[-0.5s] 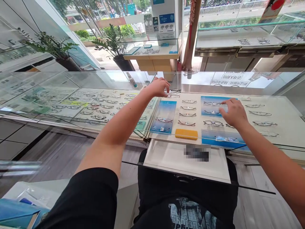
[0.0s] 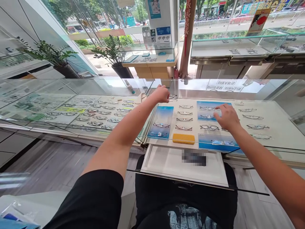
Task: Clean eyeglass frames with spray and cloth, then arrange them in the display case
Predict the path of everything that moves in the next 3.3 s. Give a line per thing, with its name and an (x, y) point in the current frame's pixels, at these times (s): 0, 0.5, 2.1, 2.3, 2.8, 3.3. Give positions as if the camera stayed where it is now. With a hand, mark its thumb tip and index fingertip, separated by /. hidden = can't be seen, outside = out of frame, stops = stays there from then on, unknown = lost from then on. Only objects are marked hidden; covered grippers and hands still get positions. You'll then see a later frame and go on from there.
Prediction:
thin metal-framed eyeglasses with tag: (170, 97) (167, 151) (167, 116) (167, 114) (167, 112) (167, 111)
left hand: (168, 102)/(167, 101) (162, 151)/(161, 154) (164, 120)/(165, 121) (165, 118)/(165, 118) (165, 115)/(165, 116) (167, 116)/(166, 116)

